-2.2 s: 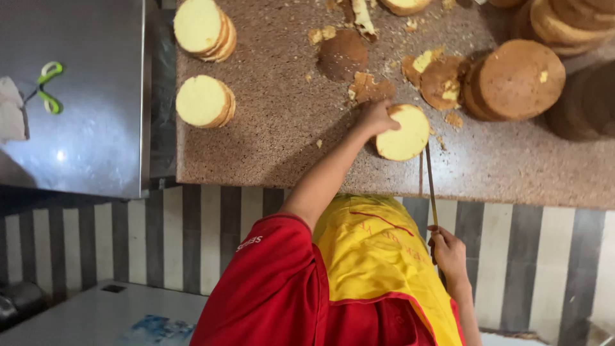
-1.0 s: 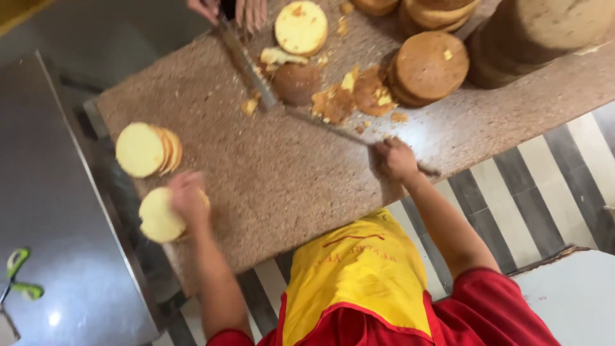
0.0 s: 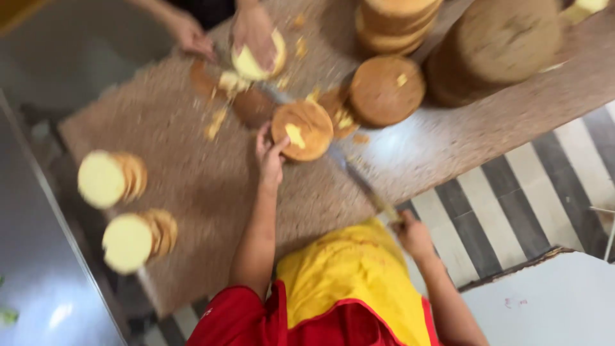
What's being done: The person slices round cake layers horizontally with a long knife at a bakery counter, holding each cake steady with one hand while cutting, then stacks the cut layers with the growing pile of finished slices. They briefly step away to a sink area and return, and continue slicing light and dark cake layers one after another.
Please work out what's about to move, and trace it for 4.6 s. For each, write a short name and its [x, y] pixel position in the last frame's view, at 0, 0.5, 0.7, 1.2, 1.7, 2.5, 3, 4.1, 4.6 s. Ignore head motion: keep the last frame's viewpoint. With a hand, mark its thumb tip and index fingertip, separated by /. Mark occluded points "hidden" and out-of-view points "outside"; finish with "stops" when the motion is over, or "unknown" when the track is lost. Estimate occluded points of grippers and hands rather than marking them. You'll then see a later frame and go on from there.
long serrated knife: [363, 185] [360, 220] [362, 218] [336, 213] [333, 231] [338, 232] [339, 216] [332, 237] [363, 208]
small golden sponge cake: [302, 131] [310, 209] [310, 205] [307, 203] [307, 205] [307, 208] [309, 208] [316, 200] [317, 209]
thin brown crust with yellow patch: hidden hidden hidden hidden hidden [248, 159] [218, 153] stops
left hand: [288, 139]/[272, 123] [327, 213]/[311, 184] [327, 211]/[309, 182] [327, 208]/[311, 181] [327, 209]/[307, 182] [269, 173]/[252, 152] [326, 201]/[317, 184] [326, 197]/[303, 174] [326, 205]/[321, 181]
right hand: [393, 224]/[398, 215] [393, 249]/[393, 242] [390, 250]/[390, 246] [356, 228]/[356, 222] [360, 254]/[360, 246] [366, 246]/[363, 240] [356, 233]/[358, 230] [359, 255]/[359, 246] [393, 241]/[394, 237]

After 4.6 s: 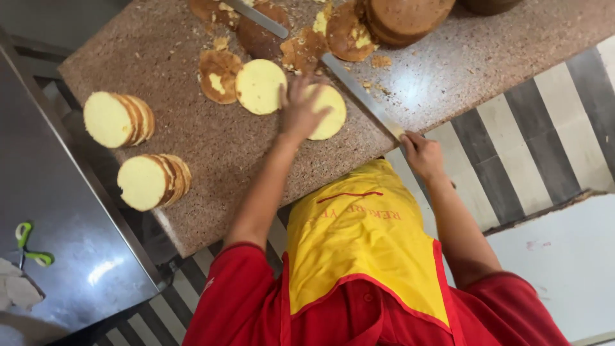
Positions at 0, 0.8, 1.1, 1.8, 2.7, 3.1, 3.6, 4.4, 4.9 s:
long serrated knife: [371, 105] [348, 115] [352, 126] [329, 150] [382, 115] [371, 146] [387, 86] stops
small golden sponge cake: [321, 112] [324, 101] [321, 96] [298, 93] [313, 96] [306, 120] [318, 134] [297, 137] [133, 171]
thin yellow cake layer: [261, 86] [261, 86] [261, 86] [209, 74] [306, 95] hidden hidden hidden hidden
left hand: [330, 105]/[323, 79] [324, 90]/[305, 77] [327, 92]/[317, 77] [237, 69]/[199, 74] [326, 106]/[308, 85] [304, 111]/[292, 92] [309, 143]/[310, 121] [287, 147]/[272, 136] [117, 183]/[116, 180]
right hand: [404, 138]/[404, 135] [365, 125]/[366, 125] [384, 146]/[386, 142] [373, 161]/[376, 157] [406, 160]/[408, 151] [409, 189]/[403, 180] [357, 124]/[356, 104] [355, 87]/[353, 78] [382, 86]/[382, 77]

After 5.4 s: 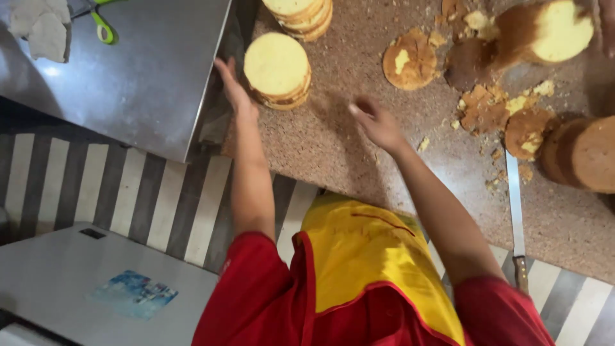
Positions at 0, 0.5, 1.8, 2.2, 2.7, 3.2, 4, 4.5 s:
long serrated knife: [516, 211] [516, 211] [459, 192] [473, 209] [491, 255] [458, 226] [422, 228] [486, 268]
small golden sponge cake: [277, 64] [277, 73] hidden [228, 84] stops
stack of sliced cake layers: [279, 73] [279, 78] hidden [236, 93] stops
small golden sponge cake: hidden hidden outside [516, 104] [452, 206] [455, 196] [442, 194] [461, 215]
thin brown cake crust: hidden hidden hidden hidden hidden hidden [487, 218] [563, 199]
left hand: [222, 59]/[233, 57] [240, 70]/[256, 66] outside [506, 109]/[496, 66] [457, 216]/[471, 185] [464, 216]/[468, 177] [450, 196]/[456, 187] [475, 232]/[488, 214]
right hand: [353, 108]/[357, 99] [304, 52]/[288, 55] [451, 227]/[468, 222] [464, 250]/[469, 249] [481, 299]/[482, 291] [448, 254]/[449, 247] [430, 255]/[429, 247] [471, 310]/[468, 304]

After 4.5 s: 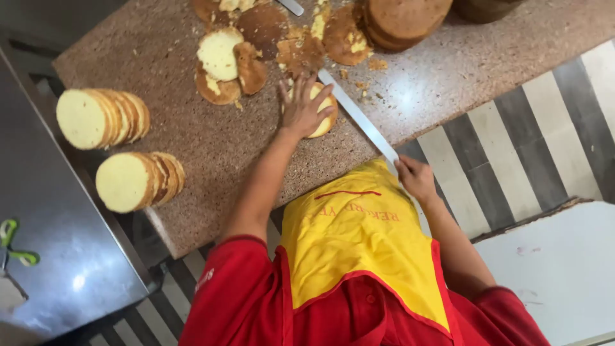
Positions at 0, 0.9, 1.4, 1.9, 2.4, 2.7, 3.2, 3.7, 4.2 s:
long serrated knife: [367, 127] [354, 134] [298, 159] [370, 128] [356, 141] [353, 132] [349, 151] [364, 58] [362, 61]
small golden sponge cake: [312, 110] [315, 108] [321, 113] [322, 119] [318, 114] [326, 106] [319, 100] stops
thin yellow cake layer: hidden hidden hidden [259, 83] [259, 83] [259, 83] [259, 83] [253, 80] [290, 77]
left hand: [334, 110]/[332, 88] [316, 102]/[307, 84] [322, 99]/[294, 83] [341, 116]/[332, 92] [322, 97]/[299, 90] [335, 106]/[327, 86] [333, 97]/[320, 76] [238, 80]/[222, 67] [292, 99]/[295, 91]
right hand: [399, 165]/[399, 162] [386, 155]/[384, 148] [335, 166]/[332, 159] [402, 163]/[401, 160] [380, 164]/[380, 160] [379, 149]/[379, 143] [385, 170]/[385, 165] [396, 72]/[395, 64] [344, 91]/[342, 82]

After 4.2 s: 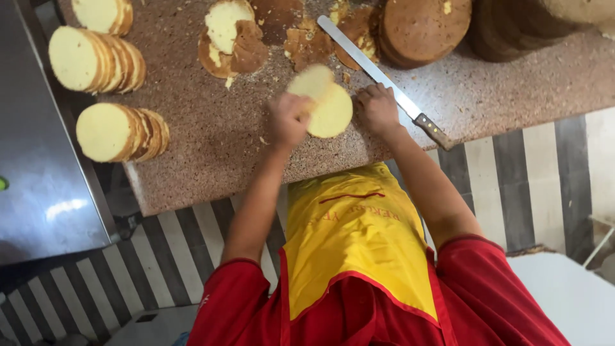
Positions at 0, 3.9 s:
left hand: [306, 107]/[310, 101] [309, 169]/[304, 164]
right hand: [359, 107]/[358, 98] outside

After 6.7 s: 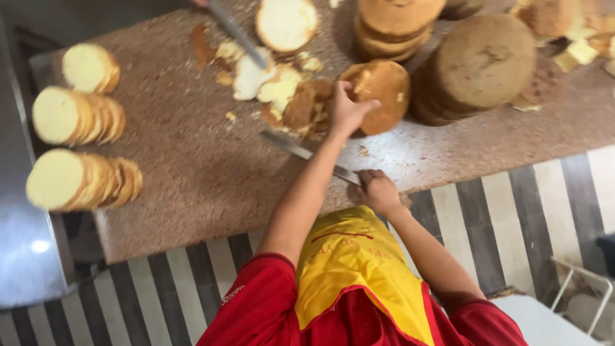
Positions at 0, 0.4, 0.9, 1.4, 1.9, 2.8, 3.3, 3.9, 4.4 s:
long serrated knife: [327, 165] [334, 146] [326, 163] [309, 174] [296, 191] [330, 172] [305, 167] [316, 200] [359, 183]
medium brown sponge cake: [378, 96] [288, 160] [287, 155] [289, 155] [293, 158] [302, 151] [303, 151] [313, 157] [304, 157]
thin brown cake crust: hidden hidden hidden hidden [267, 121] [234, 84] stops
brown-rimmed cake layer: hidden hidden hidden hidden hidden hidden hidden [300, 152] [238, 119]
left hand: [378, 101]/[351, 87] [275, 162]/[261, 149] [310, 159]/[289, 130] [311, 163]/[291, 134] [275, 126]/[277, 114] [307, 133]/[288, 120] [307, 147]/[295, 129] [287, 145]/[277, 133] [327, 149]/[318, 128]
right hand: [358, 188]/[358, 173] [363, 180]/[366, 167] [351, 194]/[351, 184] [330, 196]/[329, 188] [328, 206]/[327, 198] [351, 194]/[351, 188] [339, 189]/[338, 184] [348, 213]/[346, 206] [384, 217]/[385, 214]

